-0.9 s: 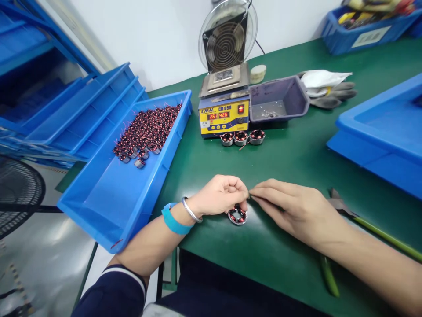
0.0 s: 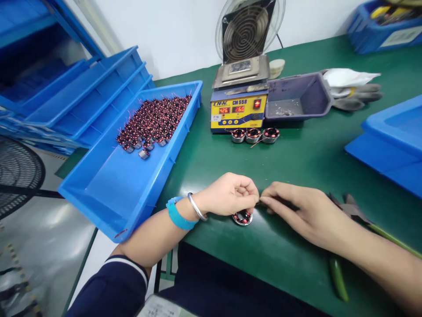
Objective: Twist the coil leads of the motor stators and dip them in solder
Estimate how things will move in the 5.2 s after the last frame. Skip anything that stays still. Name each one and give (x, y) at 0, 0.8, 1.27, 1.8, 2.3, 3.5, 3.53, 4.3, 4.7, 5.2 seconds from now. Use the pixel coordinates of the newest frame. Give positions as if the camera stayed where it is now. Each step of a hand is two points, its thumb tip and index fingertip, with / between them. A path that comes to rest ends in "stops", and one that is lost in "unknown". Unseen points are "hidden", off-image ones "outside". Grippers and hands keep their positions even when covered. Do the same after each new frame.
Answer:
copper-wound motor stator: (243, 216) (242, 215) (241, 216) (242, 216) (245, 207) (254, 30) (254, 26) (250, 41) (253, 38) (256, 33)
left hand: (258, 203)/(255, 202) (257, 200)/(254, 201) (257, 206)/(256, 202) (258, 202)/(254, 201) (237, 154)/(231, 161) (251, 200)/(245, 185) (251, 201)/(245, 185) (253, 204)/(246, 186) (252, 202)/(245, 185) (252, 200)/(247, 178)
right hand: (262, 195)/(263, 207) (281, 205)/(257, 201) (255, 188)/(262, 215) (276, 191)/(270, 197) (242, 208)/(244, 201) unknown

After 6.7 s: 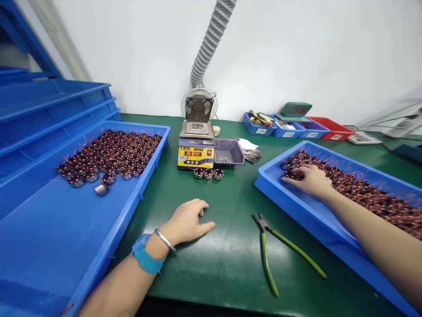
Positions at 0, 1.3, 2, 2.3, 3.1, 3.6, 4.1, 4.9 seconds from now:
copper-wound motor stator: (218, 174) (222, 226) (212, 239) (213, 237) (211, 234) (211, 239) stops
left hand: (212, 225)/(207, 212) (219, 220)/(214, 229) (206, 208)/(201, 208) (211, 225)/(211, 225) (214, 220)/(212, 217) (215, 228)/(214, 221) (215, 227)/(214, 220) (218, 224)/(214, 214)

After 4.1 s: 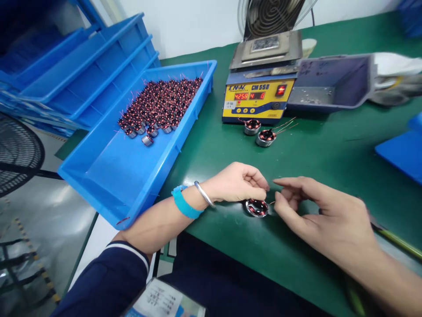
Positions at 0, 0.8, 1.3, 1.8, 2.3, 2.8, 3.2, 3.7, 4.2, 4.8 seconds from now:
left hand: (266, 197)/(266, 189) (273, 195)/(268, 181) (280, 191)/(268, 186) (275, 189)/(272, 189) (273, 188)/(269, 189) (276, 191)/(272, 191) (273, 188)/(270, 189) stops
right hand: (278, 189)/(271, 185) (280, 188)/(270, 190) (297, 186)/(286, 179) (278, 187)/(280, 187) (276, 189)/(278, 188) (276, 187)/(276, 189) (274, 186)/(275, 188) (278, 188)/(275, 188) (282, 188)/(281, 196) (280, 188)/(278, 194)

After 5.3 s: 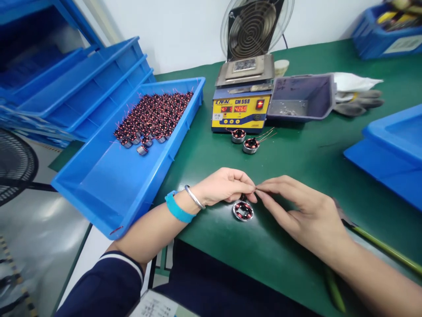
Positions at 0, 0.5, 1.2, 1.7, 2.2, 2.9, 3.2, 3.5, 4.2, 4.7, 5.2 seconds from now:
left hand: (255, 189)/(253, 191) (259, 194)/(252, 194) (260, 196)/(253, 198) (260, 195)/(253, 196) (262, 193)/(252, 195) (254, 196)/(252, 197) (258, 204)/(253, 200) (254, 200)/(252, 200) (252, 202)/(252, 202) stops
right hand: (262, 191)/(257, 194) (259, 193)/(256, 197) (260, 194)/(258, 199) (265, 188)/(261, 193) (264, 196)/(253, 195) (264, 197)/(256, 194) (255, 193)/(261, 209) (261, 198)/(258, 198) (260, 200)/(257, 196) (251, 201)/(256, 207) (251, 197)/(259, 212)

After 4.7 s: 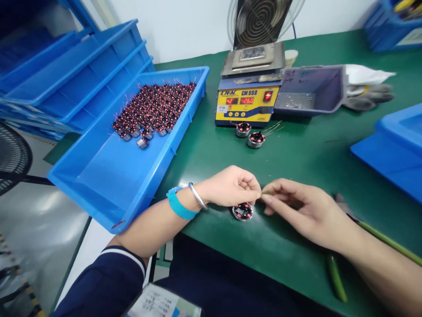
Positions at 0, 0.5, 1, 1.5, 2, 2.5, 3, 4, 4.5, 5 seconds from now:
copper-wound motor stator: (242, 210) (242, 211) (242, 210) (251, 199) (267, 190) (276, 6) (257, 21) (261, 22) (367, 52) outside
left hand: (258, 198)/(258, 198) (261, 198)/(258, 197) (258, 198)/(258, 198) (261, 169)/(250, 170) (240, 147)/(233, 154) (255, 178)/(249, 157) (254, 179)/(246, 165) (255, 180)/(247, 165) (255, 180)/(250, 161) (253, 179)/(251, 162)
right hand: (260, 195)/(263, 202) (260, 192)/(265, 207) (270, 198)/(260, 200) (244, 203)/(250, 197) (253, 197)/(258, 183) outside/(271, 17) (243, 25)/(254, 25) (244, 24)/(255, 26) unknown

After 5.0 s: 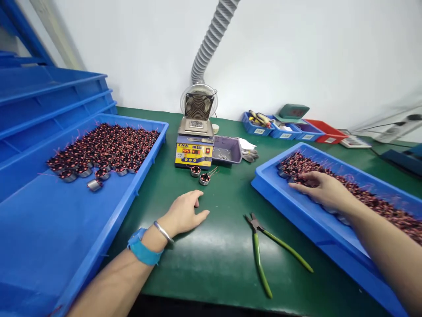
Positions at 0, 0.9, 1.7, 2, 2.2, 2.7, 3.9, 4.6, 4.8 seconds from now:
copper-wound motor stator: (204, 179) (204, 179) (205, 226) (206, 230) (207, 229) (205, 230) (206, 235) stops
left hand: (206, 211)/(203, 197) (200, 199)/(194, 185) (218, 208)/(207, 212) (206, 199)/(201, 197) (213, 216)/(210, 214) (210, 213)/(208, 213) (217, 224)/(209, 214) (217, 225)/(211, 215) (221, 225)/(211, 217)
right hand: (284, 180)/(297, 176) (200, 193)/(210, 183) (202, 231)/(205, 224) (205, 219)/(206, 207) (212, 213)/(210, 200) (214, 213)/(208, 206) (215, 214)/(212, 216) (221, 212)/(217, 215) (218, 215)/(217, 217)

